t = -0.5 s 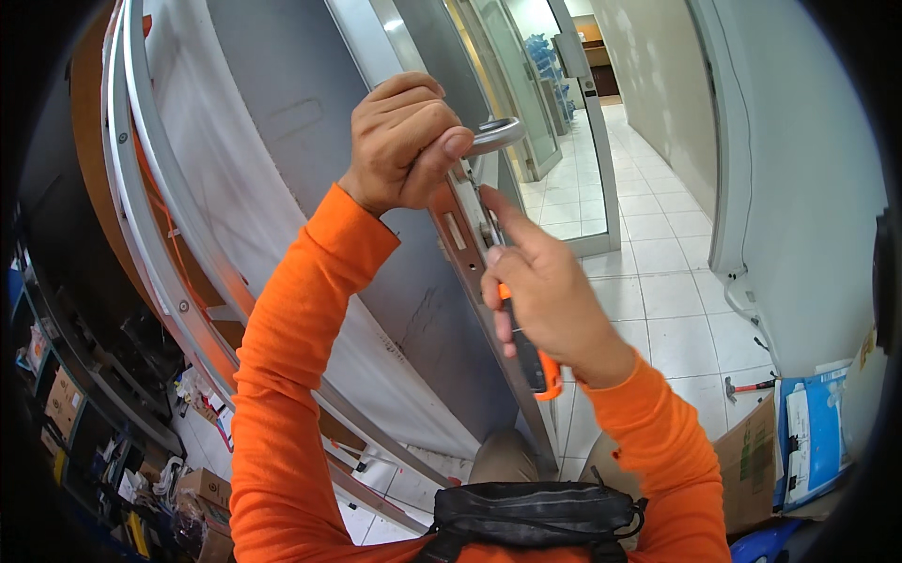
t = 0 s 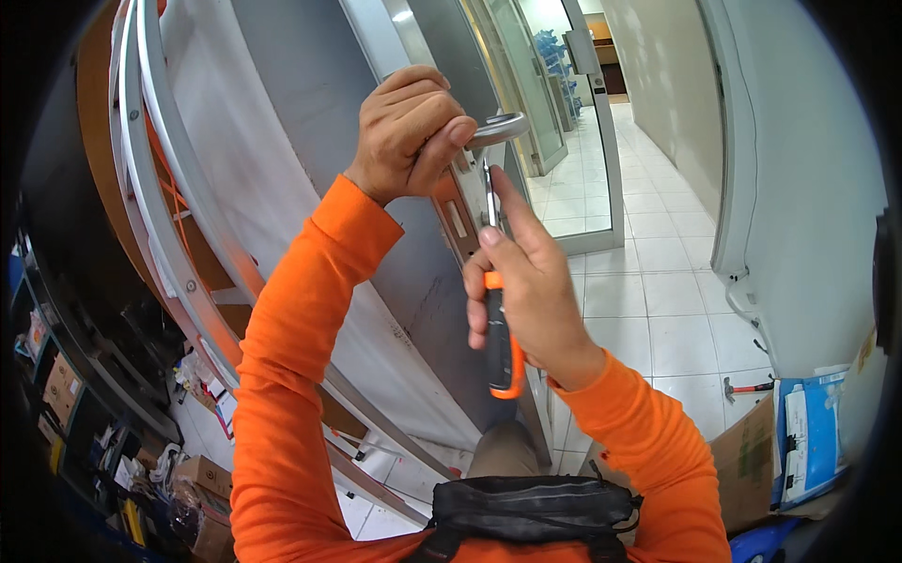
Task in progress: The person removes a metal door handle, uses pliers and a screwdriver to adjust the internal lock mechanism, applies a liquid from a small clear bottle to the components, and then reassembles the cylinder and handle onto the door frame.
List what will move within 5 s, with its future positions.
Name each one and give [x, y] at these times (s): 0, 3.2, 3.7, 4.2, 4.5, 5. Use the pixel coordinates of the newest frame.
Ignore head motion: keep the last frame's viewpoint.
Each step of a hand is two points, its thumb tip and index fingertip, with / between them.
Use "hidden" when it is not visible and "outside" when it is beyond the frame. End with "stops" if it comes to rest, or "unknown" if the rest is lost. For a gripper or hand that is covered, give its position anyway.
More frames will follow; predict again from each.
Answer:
blue-handled pliers: hidden [559, 506] [610, 453] [663, 381] [653, 223] [595, 157]
grey metal-framed door: [462, 232] hidden [538, 281] [528, 252] [519, 252] [511, 256]
right hand: [494, 231]/[492, 184] [588, 531]/[581, 508] [574, 509]/[560, 494] [662, 376]/[649, 374] [650, 247]/[630, 230] [622, 179]/[597, 155]

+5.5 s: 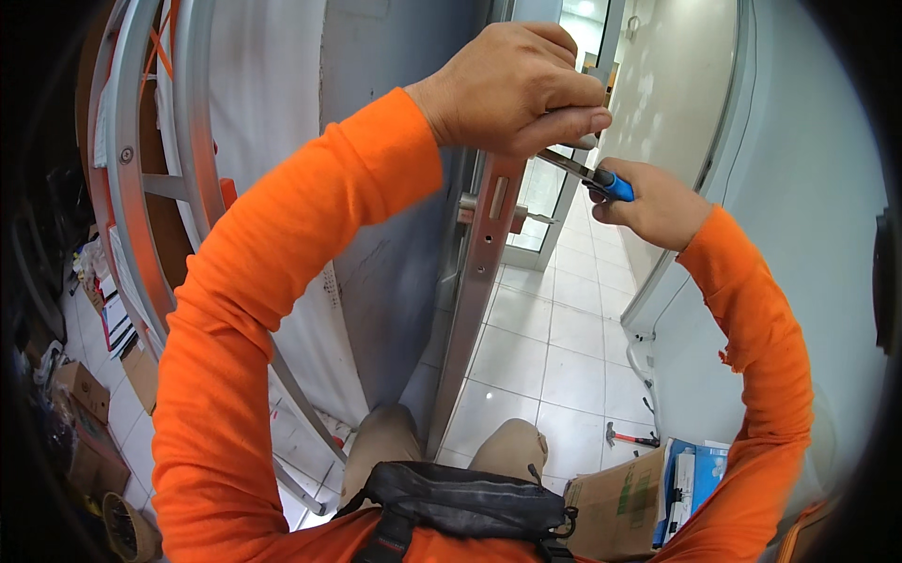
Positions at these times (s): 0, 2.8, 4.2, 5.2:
metal lever door handle: [581, 142] hidden [622, 152] [624, 151]
grey metal-framed door: [489, 239] hidden [554, 251] [543, 257]
right hand: [598, 210]/[605, 200] outside [615, 160]/[619, 139] [593, 152]/[613, 160]

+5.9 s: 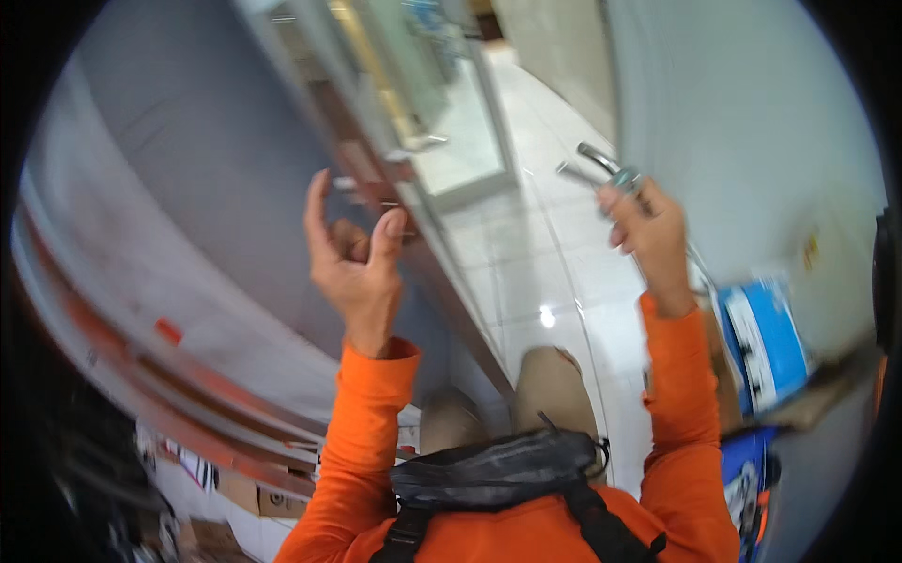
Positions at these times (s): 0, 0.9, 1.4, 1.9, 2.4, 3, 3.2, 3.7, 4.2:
metal lever door handle: [606, 172] [759, 503] [749, 492] [746, 512] [746, 512] [746, 512] [746, 512] hidden hidden
grey metal-framed door: [402, 225] [452, 292] [428, 297] [422, 250] [422, 250] [422, 250] [422, 250] [396, 238] [375, 246]
silver key: [427, 142] [427, 142] [427, 142] [427, 142] [427, 142] [427, 142] [427, 142] [418, 192] [375, 203]
left hand: [376, 208]/[320, 182] [418, 219]/[361, 210] [411, 232]/[361, 214] [541, 384]/[553, 344] [575, 402]/[594, 374] [478, 382]/[465, 353] [451, 312]/[339, 267] [432, 253]/[325, 228] [403, 261]/[306, 239]
right hand: [593, 195]/[602, 206] [751, 494]/[761, 512] [735, 487]/[772, 473] [543, 404]/[543, 388] [673, 442]/[677, 440] [725, 428]/[730, 423] [601, 318]/[601, 297] [416, 198]/[396, 177] [374, 209]/[383, 200]

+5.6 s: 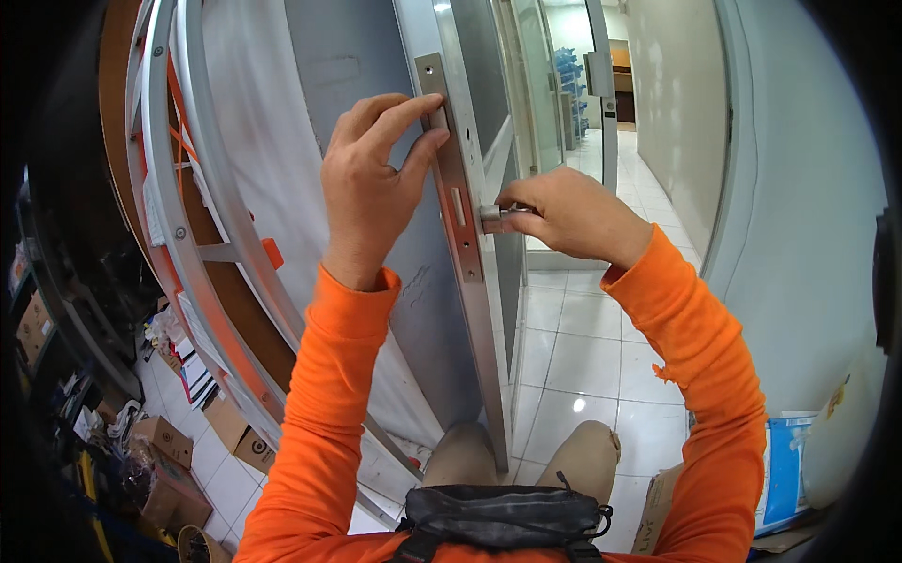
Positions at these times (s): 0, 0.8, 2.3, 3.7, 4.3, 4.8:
grey metal-framed door: [482, 246] [485, 258] [475, 246] [473, 247] [517, 290] [522, 261]
left hand: [435, 133]/[435, 93] [427, 130]/[430, 104] [501, 259]/[453, 215] [496, 260]/[439, 207] [471, 220]/[429, 181] [488, 239]/[506, 177]
right hand: [508, 220]/[512, 211] [491, 224]/[496, 211] [493, 224]/[512, 222] [523, 221]/[538, 214] [617, 413]/[615, 405] [791, 443]/[809, 443]

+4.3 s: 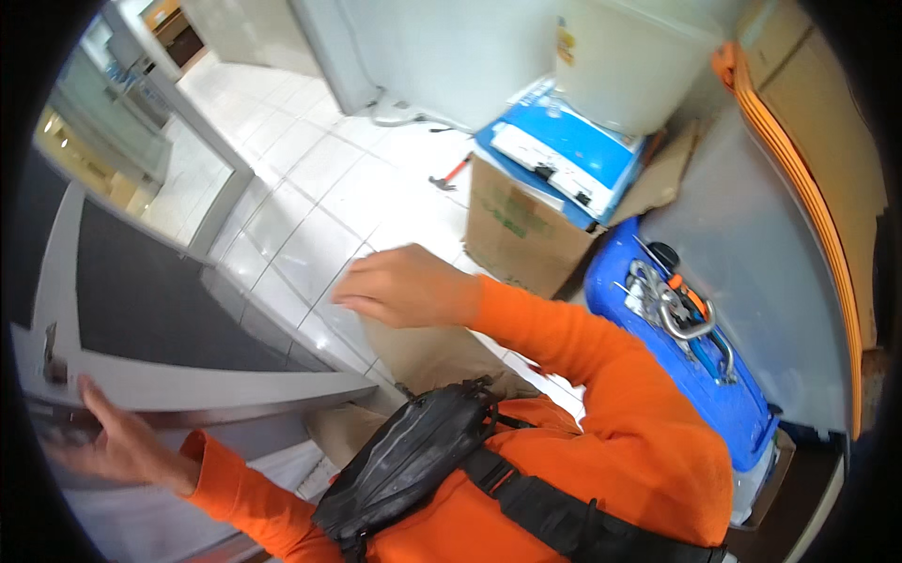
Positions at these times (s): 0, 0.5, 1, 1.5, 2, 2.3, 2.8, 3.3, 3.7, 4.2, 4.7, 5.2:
grey metal-framed door: [155, 359] [113, 358] [116, 392] [81, 406] stops
small clear bottle: hidden hidden [480, 57] [160, 350] [190, 406] [194, 377] [199, 353] [207, 348] [209, 352] [220, 356] [222, 367] [241, 363]
translucent nozzle cap: hidden hidden [467, 43] [125, 339] [151, 389] [171, 378] [169, 379] [150, 403] [175, 392] [178, 394] [206, 378] [223, 378]
right hand: [348, 306]/[338, 300] [554, 119]/[575, 104] [454, 66]/[458, 46] [177, 366]/[154, 357] [188, 380]/[195, 422] [206, 388]/[186, 354] [206, 354]/[196, 319] [209, 377]/[195, 337] [213, 377]/[193, 345] [233, 380]/[209, 341] [239, 369]/[213, 340] [242, 365]/[219, 337]

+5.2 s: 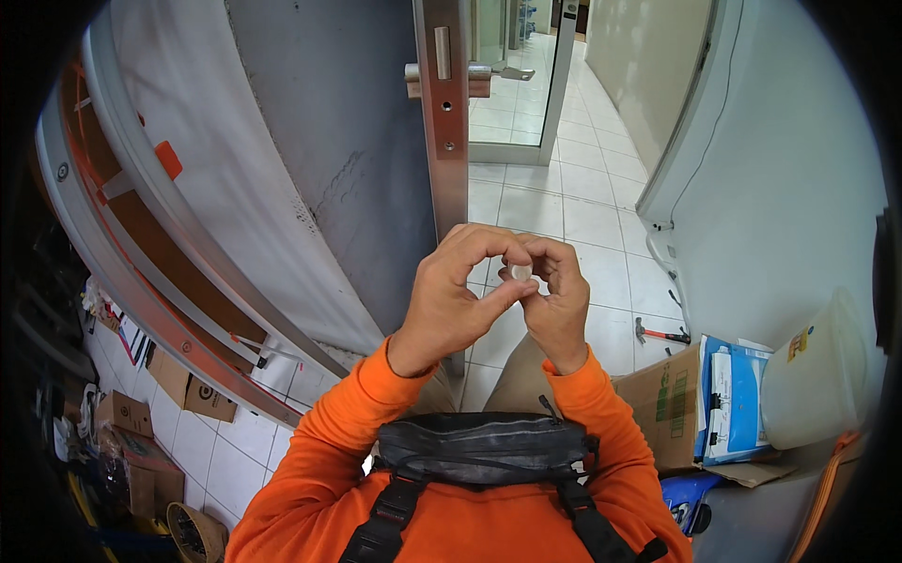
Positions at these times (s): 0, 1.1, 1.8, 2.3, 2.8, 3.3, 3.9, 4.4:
grey metal-framed door: [447, 122] [447, 122] [447, 122] [442, 114] [405, 120] [415, 115] [388, 126] [350, 126]
small clear bottle: [527, 277] [528, 263] [612, 120] [540, 35] [477, 45] [481, 33] [451, 45] [393, 40]
translucent nozzle cap: [520, 270] [503, 237] [584, 114] [510, 54] [451, 64] [463, 59] [431, 68] [375, 69]
left hand: [528, 285]/[519, 259] [504, 250]/[500, 211] [497, 193]/[453, 148] [470, 152]/[379, 92] [433, 159]/[351, 94] [443, 161]/[364, 94] [417, 170]/[342, 103] [378, 172]/[306, 114]
right hand: [506, 273]/[528, 245] [525, 273]/[531, 244] [650, 113]/[611, 105] outside/[535, 27] [489, 4]/[478, 33] outside/[483, 26] [454, 5]/[455, 33] [381, 9]/[394, 33]

